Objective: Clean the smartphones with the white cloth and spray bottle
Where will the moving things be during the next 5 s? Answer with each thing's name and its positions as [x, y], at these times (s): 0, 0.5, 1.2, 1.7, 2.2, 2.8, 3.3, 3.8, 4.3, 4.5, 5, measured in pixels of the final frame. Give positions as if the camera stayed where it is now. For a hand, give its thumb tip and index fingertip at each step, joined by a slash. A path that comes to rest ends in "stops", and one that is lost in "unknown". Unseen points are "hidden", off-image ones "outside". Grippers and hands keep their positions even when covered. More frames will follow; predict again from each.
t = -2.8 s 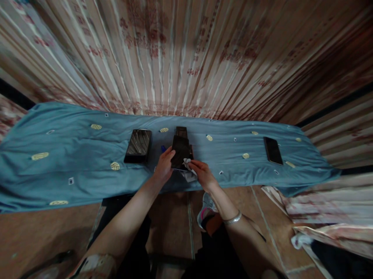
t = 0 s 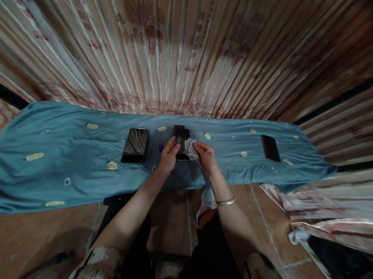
white cloth: [191, 149] [183, 151] [148, 152] [145, 151] [140, 151] [149, 152] [150, 153] [149, 153] [141, 153] [147, 154] [154, 160]
clear spray bottle with blue cap: [161, 150] [161, 150] [161, 150] [159, 157] [156, 168] [155, 166] [157, 165] [157, 165] [161, 159] [161, 161] [163, 166]
left hand: [179, 144]/[177, 138] [177, 149]/[178, 148] [147, 146]/[149, 145] [139, 148]/[140, 146] [139, 150]/[142, 145] [147, 155]/[146, 155] [149, 156]/[148, 157] [149, 156]/[148, 155] [137, 150]/[136, 148] [139, 152]/[139, 150] [148, 156]/[152, 156]
right hand: [192, 143]/[189, 144] [180, 145]/[177, 144] [174, 150]/[170, 146] [163, 159]/[163, 152] [149, 164]/[149, 150] [156, 171]/[148, 152] [158, 170]/[151, 153] [157, 168]/[152, 151] [161, 165]/[159, 149] [160, 158]/[157, 147] [154, 157]/[156, 156]

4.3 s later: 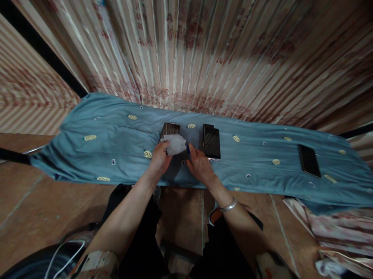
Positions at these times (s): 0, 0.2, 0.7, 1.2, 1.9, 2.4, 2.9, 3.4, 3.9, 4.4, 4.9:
white cloth: [174, 144] [179, 146] [187, 152] [191, 150] [191, 150] [191, 148] [197, 152] [202, 154] [203, 157] [211, 141] [185, 151]
clear spray bottle with blue cap: [189, 153] [190, 155] [192, 160] [195, 166] [195, 166] [195, 166] [195, 166] [195, 166] hidden hidden hidden
large black smartphone: [170, 131] [170, 131] [170, 131] [170, 137] [171, 138] [173, 137] [189, 147] [190, 150] [188, 155] [188, 158] [187, 162]
left hand: [171, 141]/[171, 139] [172, 144]/[173, 142] [183, 148]/[185, 149] [175, 144]/[164, 129] [174, 150]/[166, 130] [176, 150]/[167, 128] [187, 162]/[183, 137] [176, 142]/[179, 141] [179, 143]/[190, 147] [180, 148]/[191, 149] [181, 146]/[188, 145]
right hand: [187, 159]/[187, 144] [191, 152]/[188, 141] [189, 150]/[187, 149] [195, 145]/[194, 144] [196, 142]/[193, 144] [196, 141]/[193, 143] [197, 141]/[199, 146] [199, 144]/[202, 148] [198, 147]/[201, 149] [211, 138]/[206, 148] [189, 159]/[185, 145]

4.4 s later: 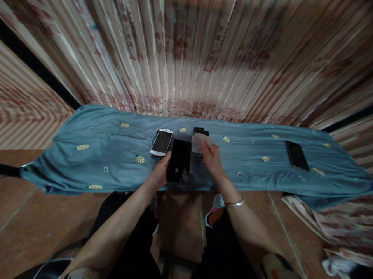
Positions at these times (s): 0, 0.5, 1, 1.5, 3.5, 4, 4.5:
white cloth: [200, 143] [177, 154] [179, 149] [180, 148] [188, 143] [183, 146] [177, 149]
large black smartphone: [180, 160] [178, 164] [179, 166] [180, 167] [184, 153] [179, 152] [172, 150]
left hand: [172, 152]/[183, 153] [172, 150]/[180, 149] [175, 151]/[182, 151] [176, 152]/[182, 151] [177, 142]/[187, 146] [169, 143]/[181, 144] [159, 139]/[173, 141]
right hand: [199, 140]/[197, 151] [181, 162]/[177, 148] [182, 160]/[178, 143] [184, 160]/[179, 142] [192, 152]/[189, 136] [188, 156]/[183, 139] [183, 160]/[178, 143]

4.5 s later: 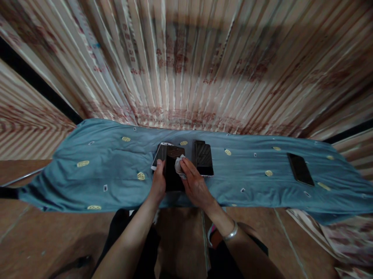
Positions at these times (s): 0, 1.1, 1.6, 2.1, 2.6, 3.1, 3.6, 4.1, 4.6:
white cloth: [180, 166] [172, 170] [168, 173] [164, 176] [160, 186] [162, 183] [172, 170] [171, 173] [166, 181]
large black smartphone: [174, 168] [179, 172] [176, 170] [173, 168] [168, 166] [168, 165] [171, 169] [170, 168] [164, 165]
left hand: [162, 156]/[175, 156] [167, 160]/[176, 160] [163, 161]/[173, 162] [159, 158]/[173, 165] [152, 156]/[169, 159] [152, 155]/[170, 156] [157, 155]/[174, 155] [155, 155]/[172, 154] [147, 154]/[166, 153]
right hand: [185, 177]/[180, 160] [178, 182]/[169, 165] [175, 181]/[166, 165] [170, 187]/[161, 171] [165, 195]/[156, 177] [167, 192]/[159, 175] [176, 180]/[170, 164] [176, 183]/[170, 167] [171, 190]/[163, 174]

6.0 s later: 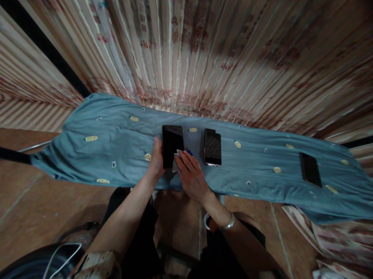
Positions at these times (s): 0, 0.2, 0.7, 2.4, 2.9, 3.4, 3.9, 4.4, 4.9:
white cloth: [175, 162] [183, 156] [183, 157] [195, 147] [184, 153] [174, 169] [181, 164] [195, 165] [199, 161]
large black smartphone: [173, 146] [178, 151] [178, 150] [190, 167] [192, 155] [183, 150] [176, 146] [180, 147] [184, 151]
left hand: [157, 135]/[174, 138] [166, 138]/[181, 137] [166, 139]/[181, 137] [188, 150]/[196, 152] [180, 143]/[190, 148] [168, 136]/[183, 138] [160, 135]/[179, 136] [169, 135]/[184, 138] [185, 144]/[182, 140]
right hand: [180, 170]/[174, 156] [185, 164]/[180, 150] [185, 166]/[182, 151] [197, 153]/[194, 139] [184, 165]/[178, 154] [175, 178]/[168, 166] [186, 171]/[178, 158] [197, 161]/[192, 149] [201, 154]/[193, 156]

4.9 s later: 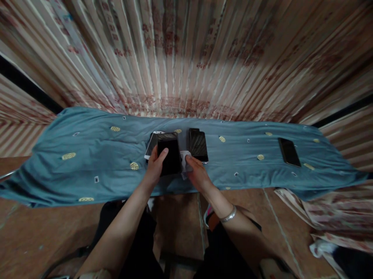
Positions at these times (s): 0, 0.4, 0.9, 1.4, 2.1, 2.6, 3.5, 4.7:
white cloth: [185, 162] [184, 162] [187, 152] [164, 159] [174, 150] [177, 149] [178, 149] [174, 146]
large black smartphone: [169, 154] [170, 153] [171, 159] [168, 162] [173, 168] [172, 167] [173, 166] [175, 168]
left hand: [168, 148]/[166, 144] [177, 153]/[170, 143] [171, 153]/[178, 153] [162, 152]/[174, 149] [166, 153]/[177, 151] [162, 154]/[175, 150] [163, 151]/[180, 152] [166, 155]/[177, 151]
right hand: [185, 155]/[179, 157] [185, 156]/[177, 155] [191, 148]/[182, 144] [168, 167]/[162, 151] [176, 156]/[172, 141] [179, 155]/[174, 141] [181, 152]/[175, 144] [180, 157]/[169, 144]

